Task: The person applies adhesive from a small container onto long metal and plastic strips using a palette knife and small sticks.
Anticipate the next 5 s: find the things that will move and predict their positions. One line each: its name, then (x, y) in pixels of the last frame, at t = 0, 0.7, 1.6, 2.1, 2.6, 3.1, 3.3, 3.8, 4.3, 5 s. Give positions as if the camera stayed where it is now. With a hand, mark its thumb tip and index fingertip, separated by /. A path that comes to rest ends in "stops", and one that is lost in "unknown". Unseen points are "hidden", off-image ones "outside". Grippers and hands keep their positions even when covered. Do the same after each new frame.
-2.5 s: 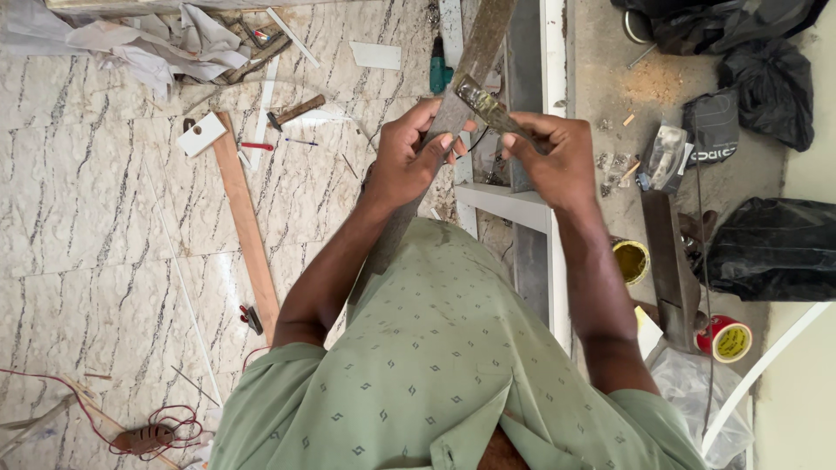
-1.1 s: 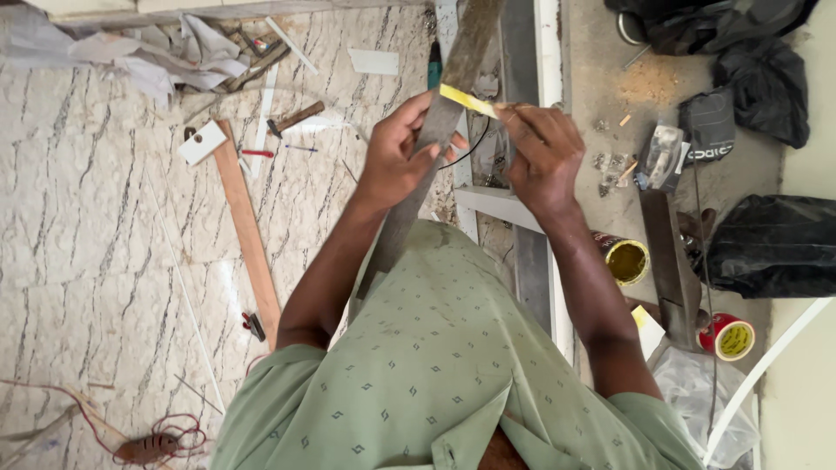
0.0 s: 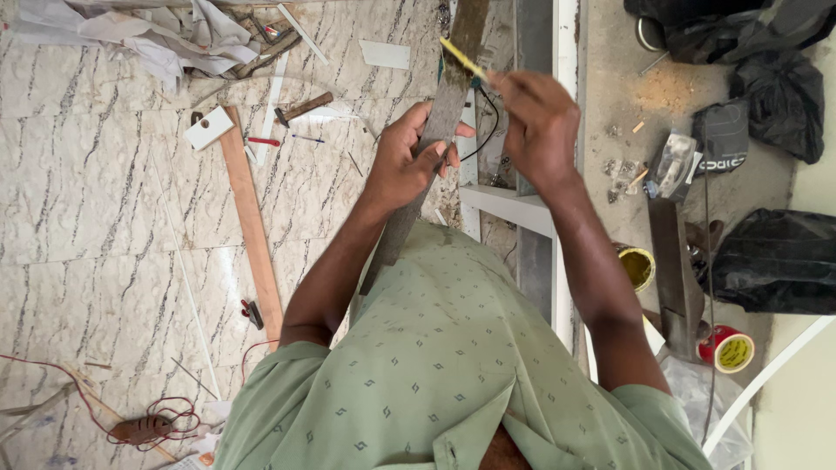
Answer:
long grey laminate strips: (445, 111) (442, 109) (389, 147) (380, 159) (359, 96) (409, 88) (406, 80) (406, 77) (408, 73) (423, 82)
flat glue-stained palette knife: (475, 69) (481, 115) (573, 175) (657, 181) (670, 271) (622, 255) (612, 247) (617, 247) (641, 257) (610, 280)
left hand: (446, 143)/(455, 114) (442, 139)/(453, 109) (394, 155)/(396, 148) (385, 141)/(388, 133) (356, 118)/(358, 112) (393, 117)/(393, 111) (390, 115)/(391, 110) (392, 114)/(392, 110) (392, 110)/(394, 105) (407, 112)/(408, 100)
right hand: (519, 90)/(492, 76) (524, 132)/(501, 116) (557, 199)/(567, 180) (638, 202)/(633, 203) (704, 302)/(703, 284) (628, 268)/(619, 263) (614, 270)/(611, 252) (634, 254)/(626, 246) (662, 269)/(662, 263) (602, 296)/(620, 296)

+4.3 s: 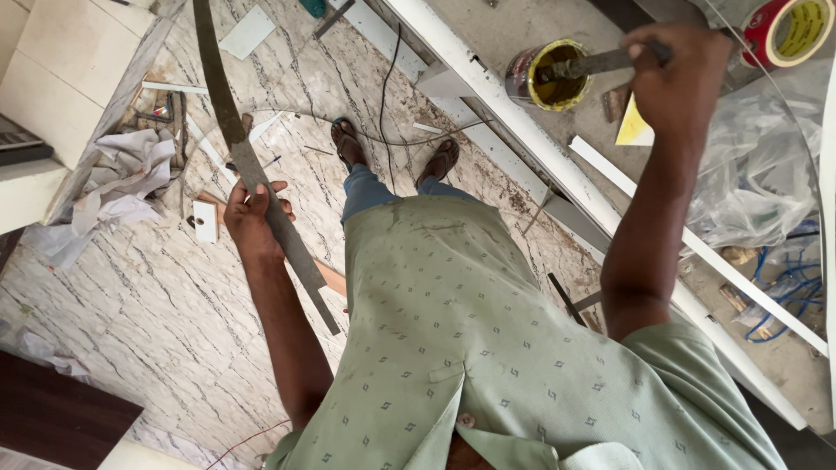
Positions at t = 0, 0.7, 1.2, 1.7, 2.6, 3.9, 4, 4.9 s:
long grey laminate strips: (239, 146) (259, 133) (259, 130) (225, 133) (132, 210) outside outside outside
flat glue-stained palette knife: (601, 63) (599, 109) (601, 103) (583, 85) (553, 72) (572, 12) (573, 8) (605, 23)
open can of yellow adhesive: (549, 76) (549, 76) (549, 76) (549, 76) (549, 76) (549, 76) (549, 76) (529, 16)
left hand: (260, 183)/(261, 175) (273, 169)/(269, 155) (275, 168)/(275, 159) (291, 207)/(276, 183) (253, 261)/(238, 252) (490, 79)/(462, 41) (504, 80)/(472, 39) (526, 64)/(484, 24)
right hand: (640, 50)/(632, 45) (606, 133)/(623, 117) (643, 120)/(625, 105) (611, 108)/(600, 104) (554, 89)/(574, 84) (568, 35)/(549, 33) (567, 31)/(549, 23) (574, 61)/(582, 1)

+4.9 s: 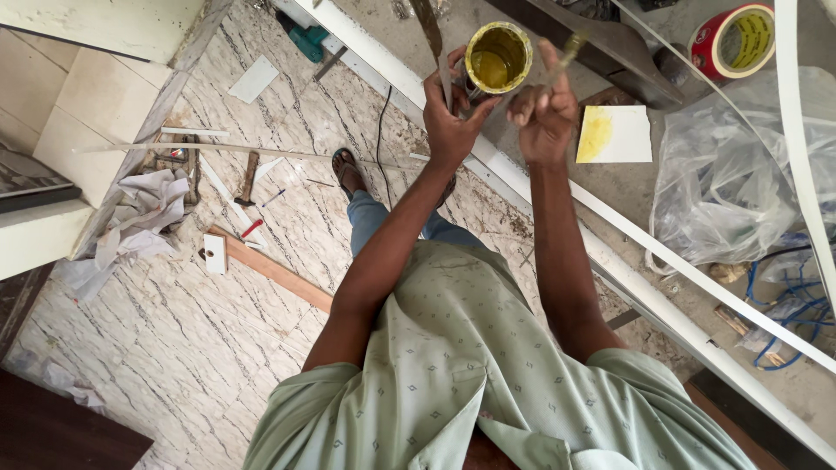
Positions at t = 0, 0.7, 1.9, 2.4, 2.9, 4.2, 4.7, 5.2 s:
long grey laminate strips: (431, 33) (250, 147) (243, 219) (246, 218) (243, 226) (240, 228) (247, 228) (260, 212)
flat glue-stained palette knife: (562, 65) (439, 126) (236, 193) (247, 197) (214, 187) (186, 182) (270, 230) (206, 194)
open can of yellow adhesive: (494, 63) (558, 102) stops
left hand: (497, 102)/(455, 70) (300, 189)/(285, 165) (269, 238)/(264, 220) (288, 245)/(274, 224) (297, 273)/(292, 249) (289, 275)/(284, 248) (289, 260)/(281, 244) (311, 252)/(308, 239)
right hand: (537, 99)/(541, 47) (452, 150)/(441, 116) (270, 168)/(231, 190) (283, 175)/(254, 190) (256, 157)/(216, 182) (229, 147)/(189, 181) (301, 201)/(264, 229) (249, 169)/(211, 194)

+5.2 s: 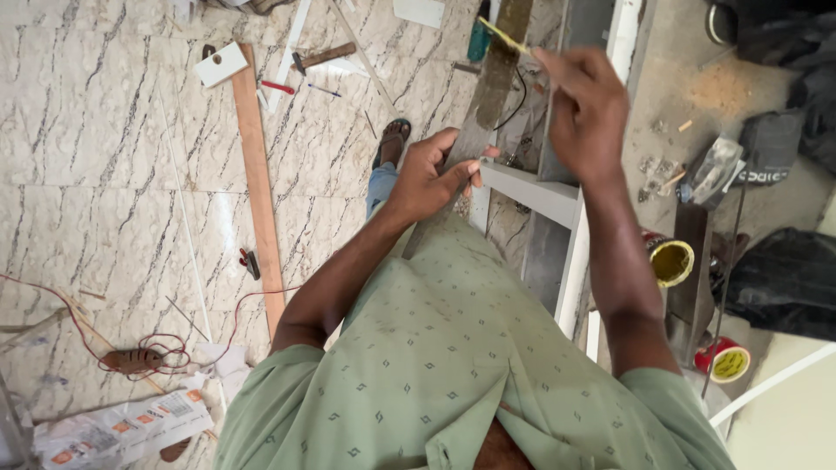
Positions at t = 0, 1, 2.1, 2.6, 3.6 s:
long grey laminate strips: (490, 98) (455, 89) (407, 91) (181, 130) (20, 167)
flat glue-stained palette knife: (512, 42) (485, 130) (497, 117) (521, 125) hidden
left hand: (474, 167)/(486, 157) (455, 161)/(460, 140) (423, 159)/(428, 130) (233, 166)/(216, 143) (94, 190)/(72, 178)
right hand: (559, 78)/(530, 54) (526, 155)/(495, 131) (533, 147)/(515, 124) (533, 145)/(540, 112) (302, 66)/(311, 8)

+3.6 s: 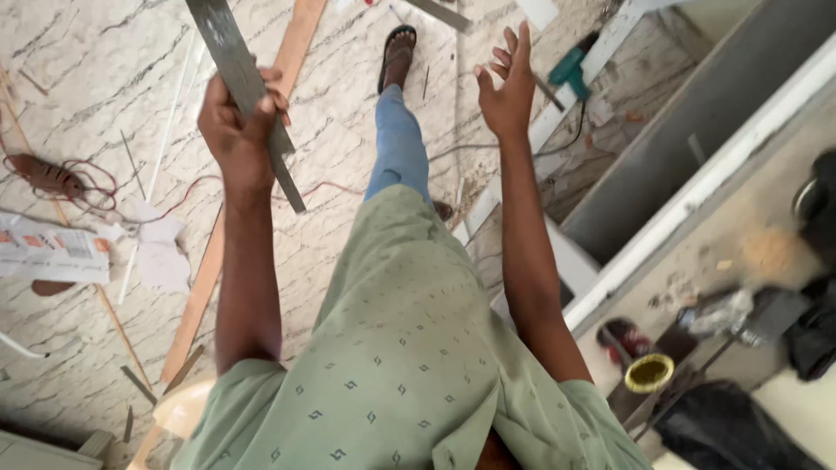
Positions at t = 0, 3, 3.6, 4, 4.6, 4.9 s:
long grey laminate strips: (222, 39) outside outside outside outside outside
thin flat beige stick: hidden hidden outside outside (608, 6) (698, 83)
left hand: (272, 97)/(259, 74) (200, 50)/(191, 44) (217, 35)/(205, 26) (245, 36)/(243, 19) (344, 38)/(352, 25) (434, 39)/(446, 28)

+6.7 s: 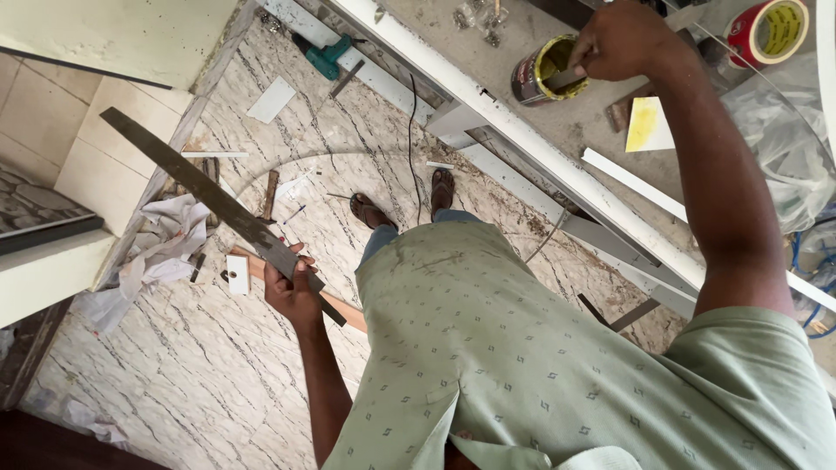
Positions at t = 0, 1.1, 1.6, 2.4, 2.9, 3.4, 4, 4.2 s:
long grey laminate strips: (216, 198) (215, 152) (204, 131) (218, 138) (228, 139) (234, 141) (264, 150) (280, 165)
thin flat beige stick: (620, 52) (605, 94) (612, 128) (610, 127) (653, 144) outside (529, 106) (399, 149)
left hand: (300, 259)/(284, 243) (305, 237)/(296, 224) (307, 237)/(297, 223) (312, 235)/(300, 218) (317, 234)/(305, 215) (321, 229)/(309, 213) (325, 221)/(317, 199) (334, 221)/(322, 195)
right hand: (586, 70)/(575, 59) (618, 123)/(616, 105) (615, 126)/(599, 120) (609, 120)/(595, 117) (677, 105)/(659, 111) outside/(808, 127) (532, 122)/(527, 114) (416, 151)/(402, 145)

